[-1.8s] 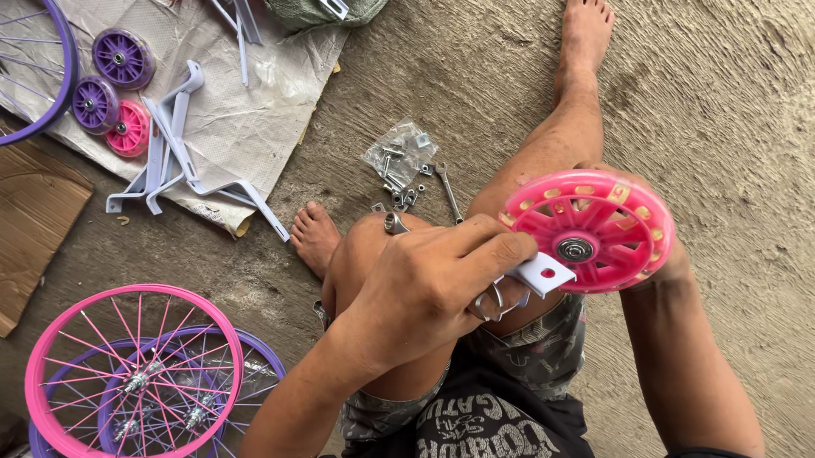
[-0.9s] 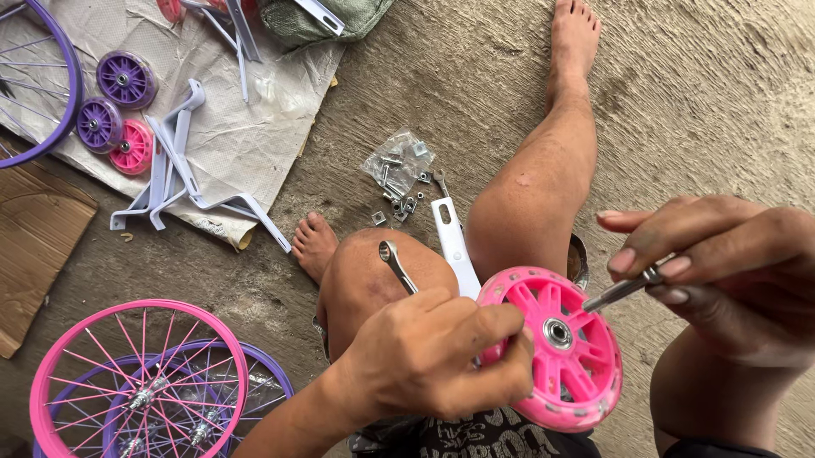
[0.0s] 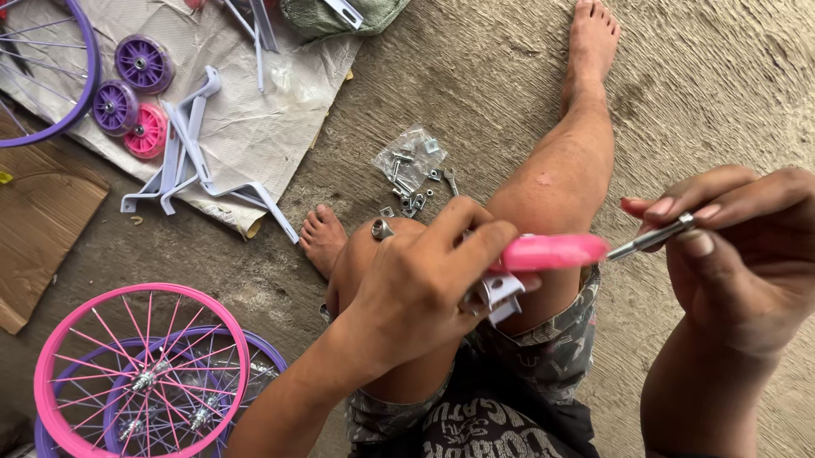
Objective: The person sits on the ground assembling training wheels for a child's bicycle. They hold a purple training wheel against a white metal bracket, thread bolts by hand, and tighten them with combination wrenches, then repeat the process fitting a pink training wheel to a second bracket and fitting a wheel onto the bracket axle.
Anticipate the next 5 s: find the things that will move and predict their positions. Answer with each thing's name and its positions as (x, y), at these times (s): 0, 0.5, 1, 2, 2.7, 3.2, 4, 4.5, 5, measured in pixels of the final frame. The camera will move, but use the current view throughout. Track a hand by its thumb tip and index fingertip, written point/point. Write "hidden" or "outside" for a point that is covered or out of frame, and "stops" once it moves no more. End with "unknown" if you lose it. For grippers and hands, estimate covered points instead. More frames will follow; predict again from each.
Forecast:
pink training wheel: (548, 252) (523, 233) (508, 223) (539, 220) (608, 229) (623, 205) (582, 302) (582, 267) (590, 293)
white metal bracket: (502, 296) (493, 289) (490, 282) (446, 237) (473, 276) (543, 295) (526, 336) (538, 316) (519, 321)
steel axle bolt: (651, 238) (601, 268) (535, 266) (538, 218) (600, 254) (622, 238) (578, 269) (585, 238) (593, 261)
small combination wrench: (386, 233) (411, 263) (409, 262) (419, 270) (419, 279) (416, 259) (400, 261) (400, 255) (393, 257)
left hand: (517, 289)/(509, 238) (517, 261)/(488, 214) (510, 247)/(478, 192) (540, 310)/(548, 286) (544, 348)/(512, 360) (551, 296)/(544, 273) (527, 309)/(508, 289) (535, 299)/(516, 270) (528, 296)/(498, 282)
right hand: (692, 229)/(709, 219) (641, 279)/(651, 271) (558, 293)/(573, 286) (576, 267)/(557, 239) (640, 265)/(611, 227) (650, 232)/(630, 205) (606, 285)/(584, 238) (601, 277)/(607, 221) (607, 290)/(602, 235)

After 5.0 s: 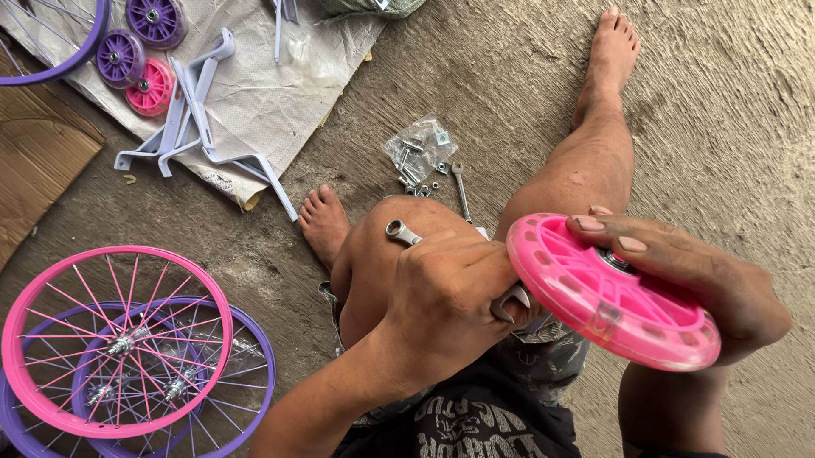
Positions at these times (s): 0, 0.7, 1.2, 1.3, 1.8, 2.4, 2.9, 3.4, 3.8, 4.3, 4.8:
pink training wheel: (611, 291) (554, 311) (304, 161) (307, 151) (304, 172) (283, 189) (306, 122) (493, 263) (489, 248) (496, 242) (497, 240)
white metal bracket: (532, 314) (442, 266) (364, 224) (344, 217) (334, 220) (323, 229) (344, 217) (428, 216) hidden hidden hidden
steel axle bolt: (618, 260) (543, 272) (331, 196) (328, 185) (315, 188) (293, 199) (322, 151) (465, 240) (467, 232) (471, 230) (474, 227)
small combination wrench: (410, 238) (387, 234) (250, 225) (256, 207) (278, 211) (267, 226) (255, 193) (323, 259) (374, 248) stops
small steel nut: hidden hidden hidden hidden hidden hidden (376, 191) (453, 243) (509, 280) (524, 280) (527, 273)
left hand: (543, 291)/(515, 274) (537, 300)/(509, 248) (354, 206)/(280, 146) (335, 191)/(286, 137) (317, 190)/(297, 171) (301, 194)/(281, 180) (330, 178)/(301, 126) (480, 293)/(441, 223) (495, 265)/(453, 216) (495, 274)/(454, 215) (500, 282)/(455, 218)
right hand: (632, 289)/(628, 235) (536, 311)/(522, 240) (374, 222)/(335, 133) (358, 206)/(329, 131) (339, 161)/(335, 108) (402, 186)/(400, 176) (387, 206)/(380, 175) (500, 291)/(531, 270) (499, 282)/(526, 266) (522, 270)/(531, 256) (532, 263)/(541, 242)

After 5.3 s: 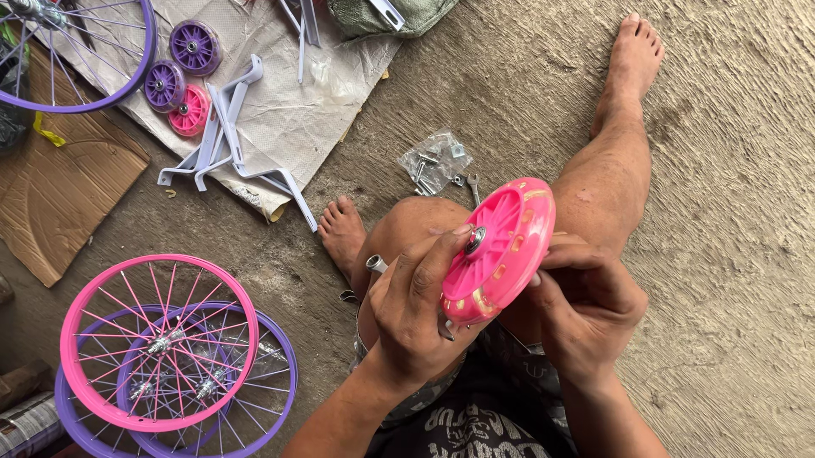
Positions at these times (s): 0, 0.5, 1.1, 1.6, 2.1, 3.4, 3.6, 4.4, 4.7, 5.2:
pink training wheel: (498, 251) (501, 255) (515, 255) (512, 254) (511, 253) stops
left hand: (511, 296)/(455, 231) (506, 301)/(458, 237) (499, 286)/(472, 235) (496, 280)/(472, 232) (495, 281)/(471, 232) (487, 282)/(466, 229) (490, 284)/(466, 231) (493, 286)/(465, 233) stops
right hand: (529, 271)/(538, 258) (519, 277)/(541, 257) (514, 278)/(556, 258) (519, 280)/(550, 248) (525, 274)/(548, 247) (522, 263)/(551, 256) (520, 263)/(555, 257) (513, 266)/(554, 254) stops

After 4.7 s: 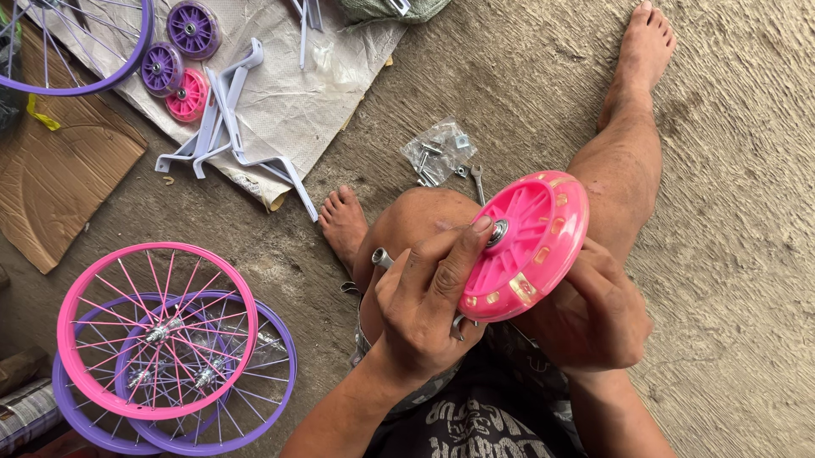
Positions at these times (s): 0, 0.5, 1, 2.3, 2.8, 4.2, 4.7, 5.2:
pink training wheel: (521, 246) (518, 245) (517, 244) (521, 246) (519, 244) (498, 238) (542, 342) (580, 325)
white metal bracket: hidden hidden hidden hidden hidden (540, 264) (510, 239) hidden
steel axle bolt: (495, 233) (494, 231) (493, 232) (495, 233) (494, 231) (481, 218) (526, 318) (582, 310)
small combination wrench: (385, 260) (384, 259) (384, 260) (385, 261) (385, 261) (387, 233) (403, 258) (434, 257)
left hand: (509, 278)/(479, 222) (509, 280)/(478, 221) (513, 280)/(478, 221) (512, 283)/(478, 223) (507, 278)/(479, 221) (514, 267)/(471, 204) (503, 338)/(512, 297) (548, 325)/(579, 293)
right hand: (520, 258)/(567, 251) (519, 256)/(563, 247) (525, 254)/(559, 247) (525, 258)/(565, 249) (522, 251)/(561, 248) (529, 189)/(527, 198) (573, 213)/(564, 227) (776, 262)/(759, 266)

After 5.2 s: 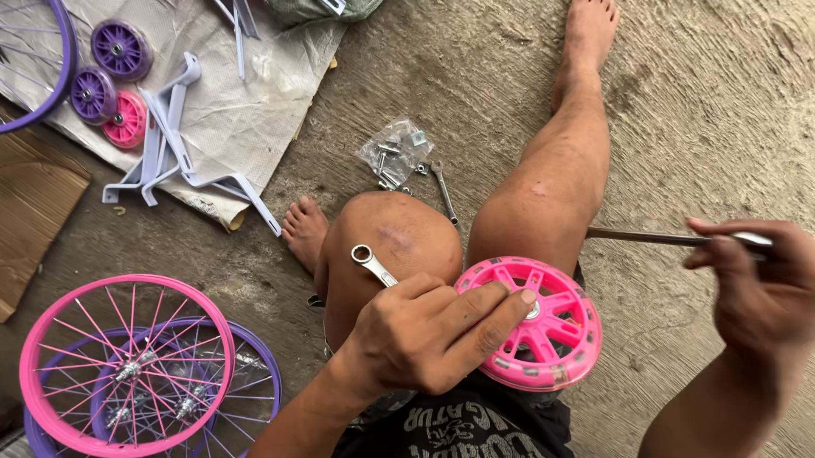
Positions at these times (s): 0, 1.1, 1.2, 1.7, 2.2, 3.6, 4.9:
pink training wheel: (528, 323) (521, 270) (537, 269) (560, 287) (518, 348) (507, 367) hidden
steel axle bolt: (530, 308) (503, 247) (518, 243) (551, 258) (508, 323) (492, 339) hidden
small combination wrench: (378, 270) (359, 238) (361, 242) (401, 267) (438, 280) (418, 326) hidden
long combination wrench: (675, 239) (635, 289) (640, 285) (665, 312) (614, 347) (603, 356) hidden
left hand: (500, 326)/(524, 292) (494, 319)/(482, 229) (478, 312)/(472, 227) (435, 257)/(415, 235) (442, 394)/(452, 247) (464, 355)/(480, 295) unknown
right hand: (724, 231)/(709, 236) (587, 289)/(623, 217) (559, 275)/(600, 211) (573, 299)/(603, 253) (549, 338)/(553, 289) (533, 354)/(529, 302) (495, 321)/(494, 284)

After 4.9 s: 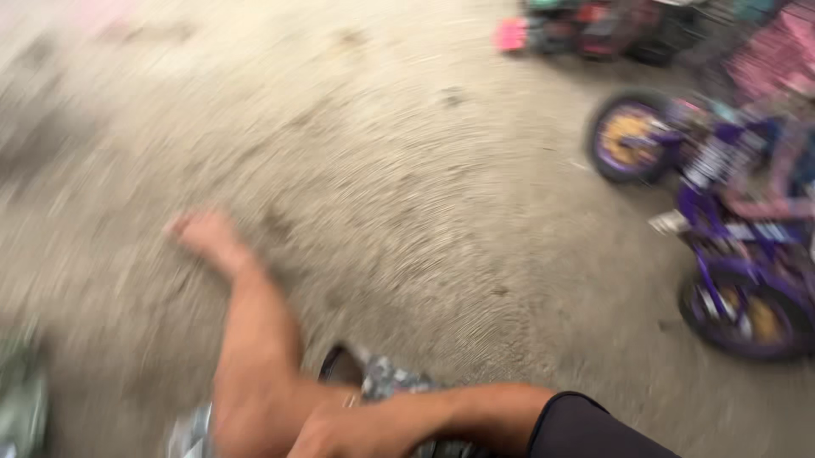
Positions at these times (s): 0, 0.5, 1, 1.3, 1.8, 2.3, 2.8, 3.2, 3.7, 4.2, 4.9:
pink training wheel: hidden outside outside outside outside outside outside outside outside (248, 437) (247, 436)
long combination wrench: hidden outside (328, 402) (334, 439) (312, 454) outside outside outside outside (299, 396) (267, 347)
small steel nut: hidden hidden hidden hidden hidden hidden hidden hidden outside (275, 448) (269, 443)
right hand: outside outside (306, 452)/(263, 431) outside outside outside outside outside outside (317, 389)/(306, 361) (294, 393)/(277, 385)

